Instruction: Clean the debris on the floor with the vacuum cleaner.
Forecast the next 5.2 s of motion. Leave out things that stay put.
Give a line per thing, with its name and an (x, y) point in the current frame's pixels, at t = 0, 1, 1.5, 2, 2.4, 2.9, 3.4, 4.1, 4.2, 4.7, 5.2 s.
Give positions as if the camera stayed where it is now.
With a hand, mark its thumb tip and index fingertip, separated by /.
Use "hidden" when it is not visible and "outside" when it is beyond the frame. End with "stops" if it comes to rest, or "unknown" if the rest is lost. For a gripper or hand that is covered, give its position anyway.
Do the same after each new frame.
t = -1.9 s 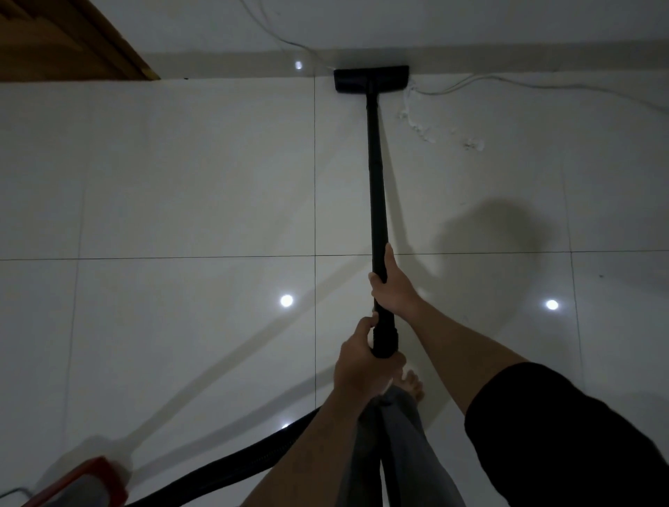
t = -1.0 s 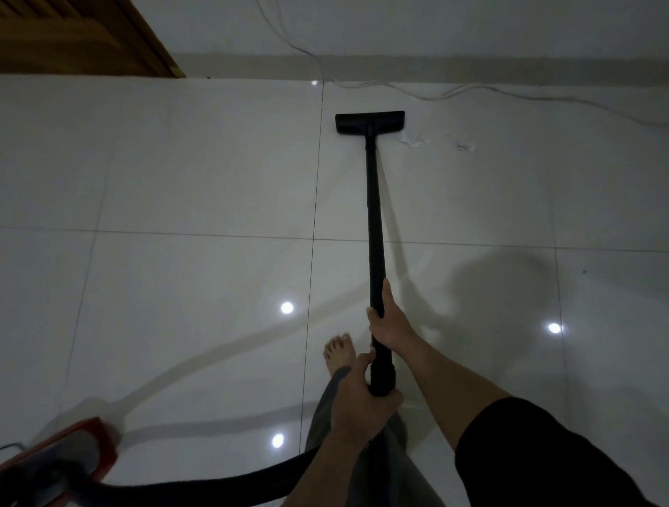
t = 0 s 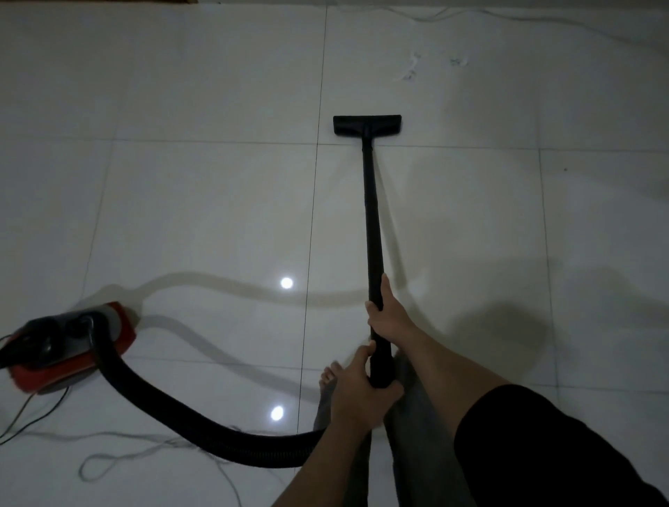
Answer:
black vacuum wand with hose and floor nozzle: (373, 240) (357, 497) outside outside outside (494, 489) (497, 380) (492, 249) (485, 231) (462, 155) (464, 84)
left hand: (401, 386)/(386, 351) outside outside outside outside outside outside (539, 405)/(514, 391) (533, 384)/(507, 357) (497, 275)/(478, 270) (493, 184)/(479, 187)
right hand: (366, 301)/(384, 272) outside outside outside outside outside/(488, 488) (480, 441)/(493, 399) (478, 316)/(489, 284) (471, 299)/(484, 268) (448, 223)/(463, 198) (449, 147)/(462, 129)

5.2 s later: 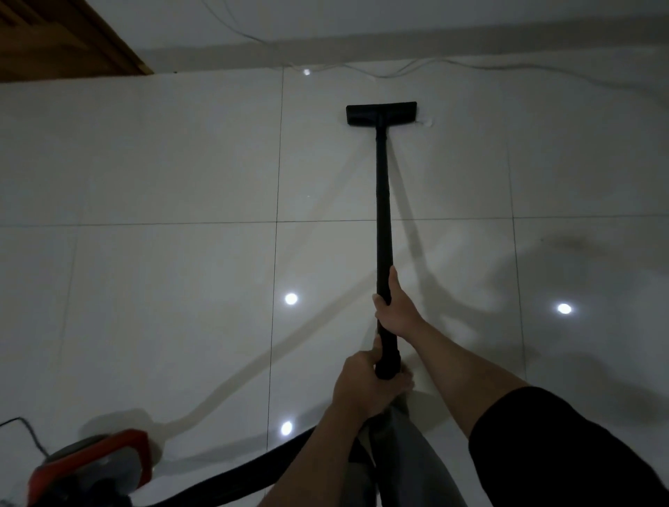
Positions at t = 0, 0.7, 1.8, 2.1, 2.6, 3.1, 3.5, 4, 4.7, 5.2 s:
black vacuum wand with hose and floor nozzle: (384, 230) (368, 155) (366, 170) (376, 225) (385, 336) (371, 477) outside outside outside outside
left hand: (404, 372)/(395, 362) (371, 282)/(368, 272) (382, 296)/(379, 291) (397, 365)/(390, 350) outside/(416, 503) outside outside outside outside outside
right hand: (374, 294)/(393, 264) (357, 219)/(376, 195) (359, 235)/(378, 208) (369, 286)/(388, 255) (381, 397)/(400, 357) outside/(388, 486) outside outside outside outside

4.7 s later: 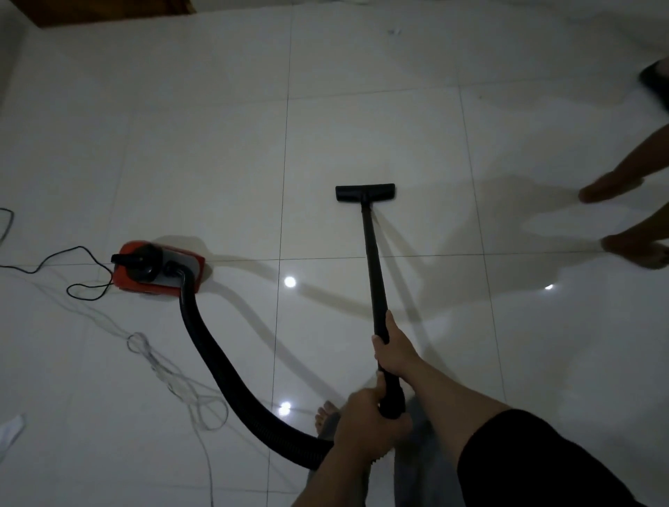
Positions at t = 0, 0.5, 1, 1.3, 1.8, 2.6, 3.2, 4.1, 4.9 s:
black vacuum wand with hose and floor nozzle: (377, 289) (461, 240) (451, 165) (445, 118) (438, 45) outside outside outside (394, 35)
left hand: (407, 415)/(397, 413) (504, 343)/(485, 339) (498, 245)/(489, 242) (487, 184)/(476, 186) (471, 89)/(461, 97) (432, 21)/(425, 36) (427, 9)/(419, 18) (423, 21)/(414, 27) (415, 80)/(410, 78)
right hand: (373, 336)/(388, 308) (448, 280)/(461, 258) (450, 212)/(459, 192) (442, 164)/(452, 148) (433, 89)/(443, 80) (407, 33)/(419, 25) (404, 16)/(414, 9) (401, 23)/(411, 15) (389, 73)/(400, 65)

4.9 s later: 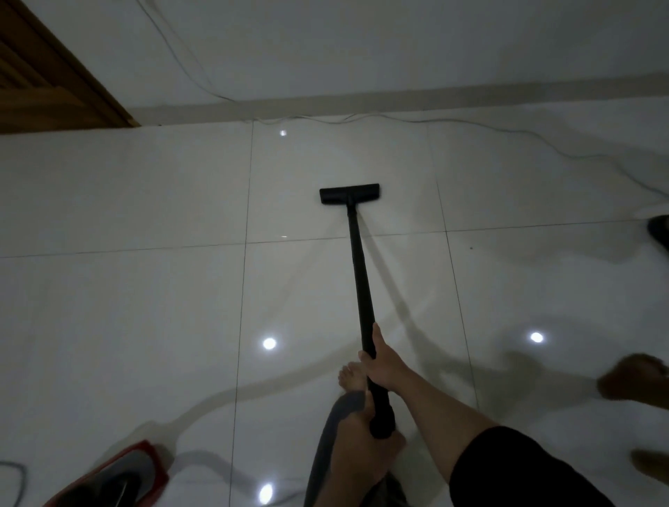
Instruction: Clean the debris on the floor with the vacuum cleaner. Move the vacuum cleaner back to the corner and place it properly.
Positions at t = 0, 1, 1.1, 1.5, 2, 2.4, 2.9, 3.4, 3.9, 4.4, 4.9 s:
black vacuum wand with hose and floor nozzle: (364, 298) outside outside outside outside outside outside outside outside outside hidden
left hand: (396, 430)/(389, 398) outside outside outside outside outside outside outside outside unknown
right hand: (360, 351)/(375, 320) outside outside outside outside outside outside outside outside outside outside

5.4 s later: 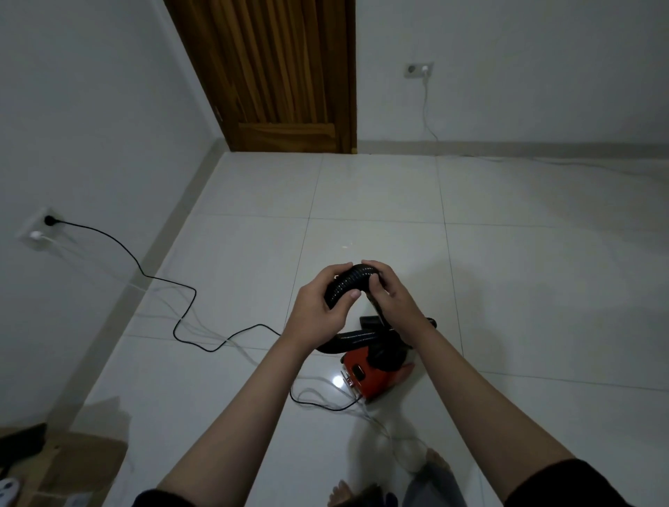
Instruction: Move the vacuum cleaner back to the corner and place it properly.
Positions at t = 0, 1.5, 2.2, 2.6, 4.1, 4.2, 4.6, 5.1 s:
black vacuum wand with hose and floor nozzle: (377, 303) (409, 221) (406, 219) (409, 216) (418, 278) (419, 279) (417, 273) (417, 274)
left hand: (355, 292)/(352, 266) (382, 171)/(372, 153) (378, 168)/(371, 152) (367, 203)/(345, 179) (389, 220)/(377, 213) (394, 221)/(380, 213) (387, 230)/(385, 212) (387, 227)/(379, 212)
right hand: (366, 273)/(358, 264) (391, 161)/(384, 175) (388, 178)/(387, 147) (385, 167)/(380, 137) (398, 272)/(417, 204) (393, 273)/(419, 204) (387, 254)/(418, 195) (392, 272)/(414, 224)

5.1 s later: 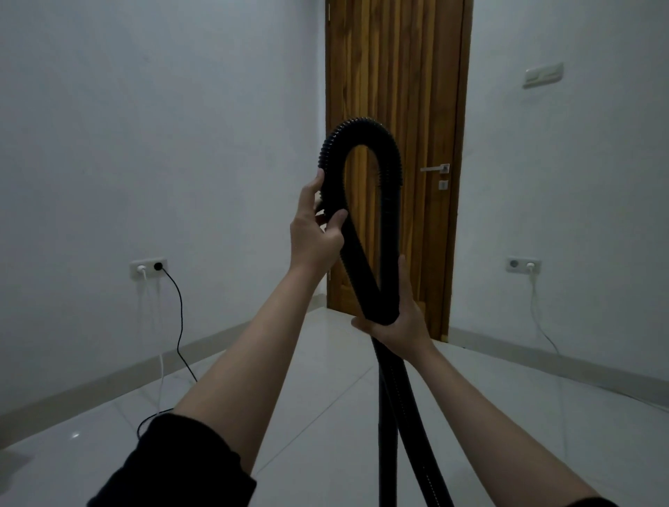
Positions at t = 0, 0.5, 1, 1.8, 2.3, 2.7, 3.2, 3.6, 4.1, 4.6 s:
black vacuum wand with hose and floor nozzle: (389, 340) (395, 344) (395, 346) (381, 386) (380, 412) (380, 413) (381, 409) (381, 412) (384, 404) (384, 371)
left hand: (342, 218)/(324, 175) (360, 283)/(340, 236) (350, 317)/(334, 275) outside outside outside outside outside outside outside
right hand: (350, 319)/(397, 254) (359, 326)/(405, 269) (357, 330)/(407, 278) (356, 374)/(394, 336) (352, 369)/(393, 339) (355, 369)/(394, 341) (357, 366)/(394, 336) (355, 366)/(394, 335) (357, 363)/(395, 331) (361, 333)/(395, 311)

